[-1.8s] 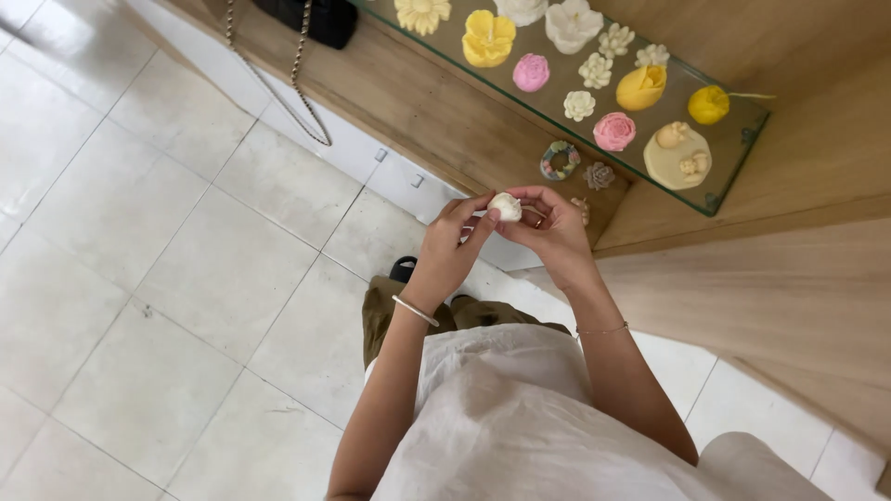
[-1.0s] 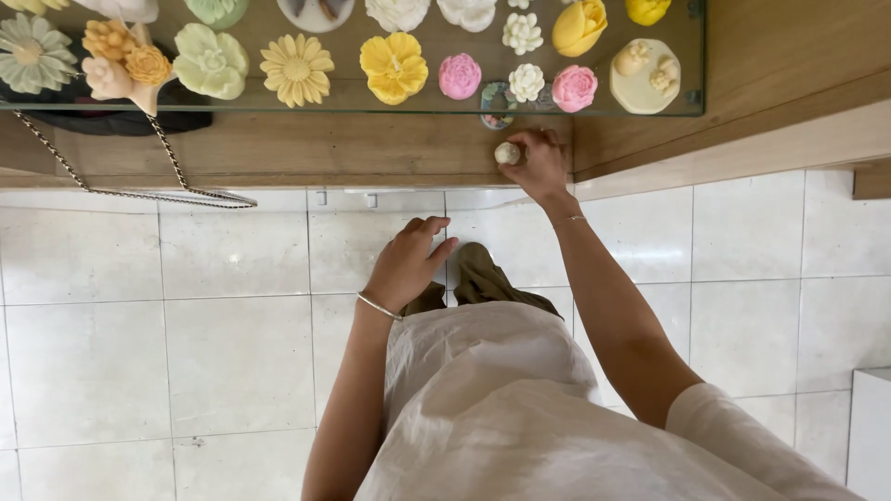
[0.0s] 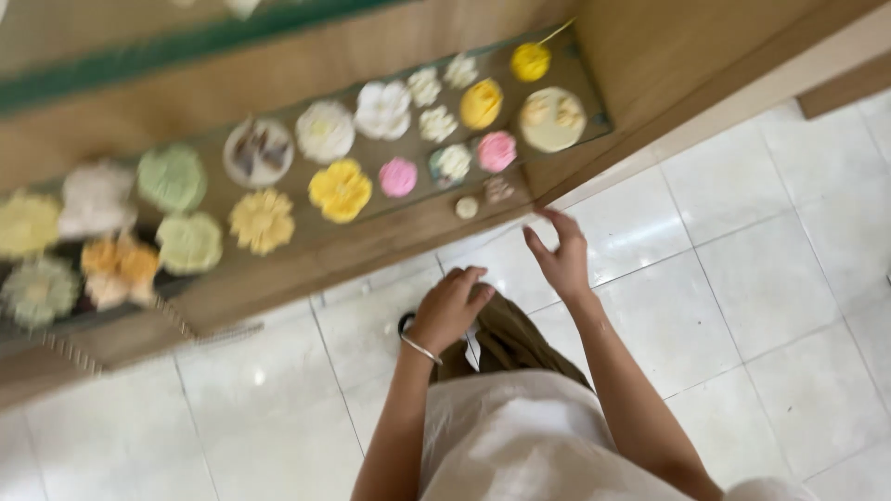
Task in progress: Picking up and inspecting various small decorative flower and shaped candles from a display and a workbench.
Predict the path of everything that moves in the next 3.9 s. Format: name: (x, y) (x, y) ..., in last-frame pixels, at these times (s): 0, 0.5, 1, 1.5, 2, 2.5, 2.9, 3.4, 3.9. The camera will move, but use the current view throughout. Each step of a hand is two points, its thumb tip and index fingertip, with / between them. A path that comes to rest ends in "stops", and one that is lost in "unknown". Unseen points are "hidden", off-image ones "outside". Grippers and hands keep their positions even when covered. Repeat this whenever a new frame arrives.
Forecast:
left hand: (490, 288)/(483, 274) (626, 286)/(617, 271) (860, 310)/(843, 296) outside outside outside outside outside outside
right hand: (526, 231)/(536, 212) (675, 273)/(671, 263) (876, 321)/(868, 312) outside outside outside outside outside outside

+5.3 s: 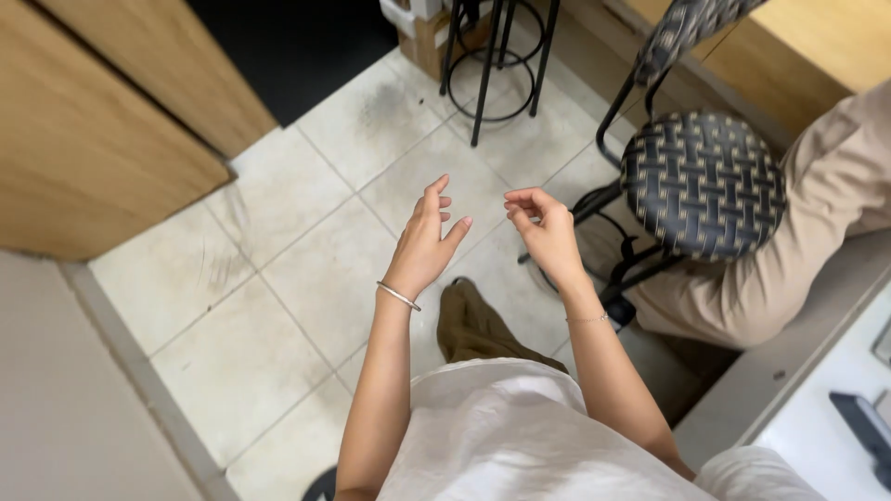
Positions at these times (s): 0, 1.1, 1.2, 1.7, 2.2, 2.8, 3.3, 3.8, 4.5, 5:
left hand: (471, 220)/(447, 178) outside outside outside outside outside outside outside outside outside
right hand: (514, 208)/(509, 196) outside outside outside outside outside outside outside outside outside

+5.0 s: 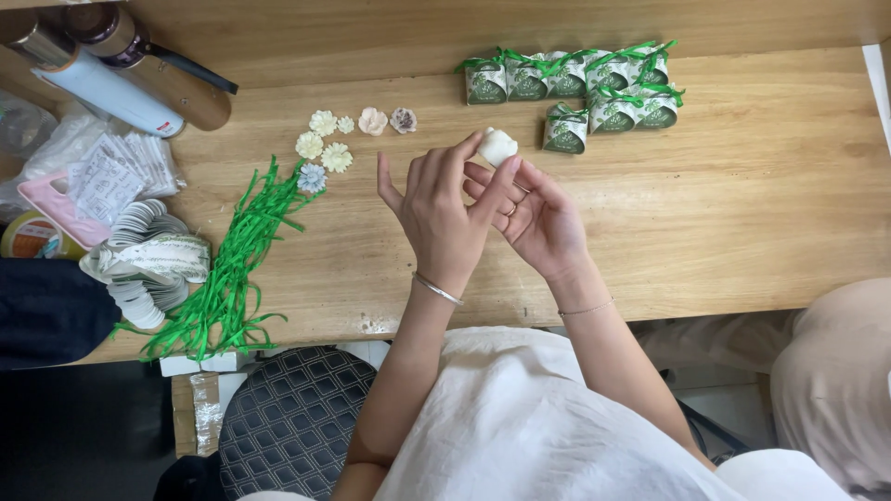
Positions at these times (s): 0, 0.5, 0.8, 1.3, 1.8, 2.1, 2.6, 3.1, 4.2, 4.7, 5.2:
white bear-shaped candle: (497, 146) (487, 142) (494, 147) (506, 148) (504, 163) (494, 166) (499, 153) (519, 150) (451, 252) outside outside
left hand: (514, 167)/(481, 136) (471, 156)/(464, 155) (480, 162)/(482, 172) (492, 176)/(493, 162) (530, 190)/(490, 158) (535, 184)/(491, 171) (530, 180)/(487, 149) (532, 179)/(497, 122) (476, 264)/(427, 240) outside outside
right hand: (532, 164)/(490, 156) (546, 166)/(510, 139) (538, 170)/(517, 131) (535, 175)/(524, 130) (552, 166)/(522, 146) (552, 164)/(502, 152) (550, 165)/(511, 148) (563, 183)/(536, 148) (488, 230)/(451, 222) (365, 444)/(317, 438) outside

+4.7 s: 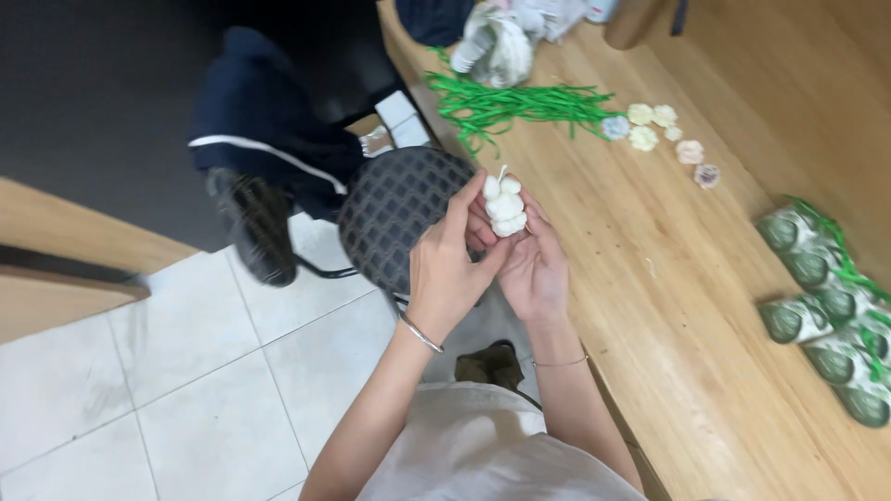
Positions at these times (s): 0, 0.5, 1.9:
white bear-shaped candle: (504, 205) (122, 317) outside
left hand: (508, 243)/(477, 169) (147, 352)/(34, 321) outside
right hand: (536, 213)/(514, 182) (160, 292)/(125, 272) outside

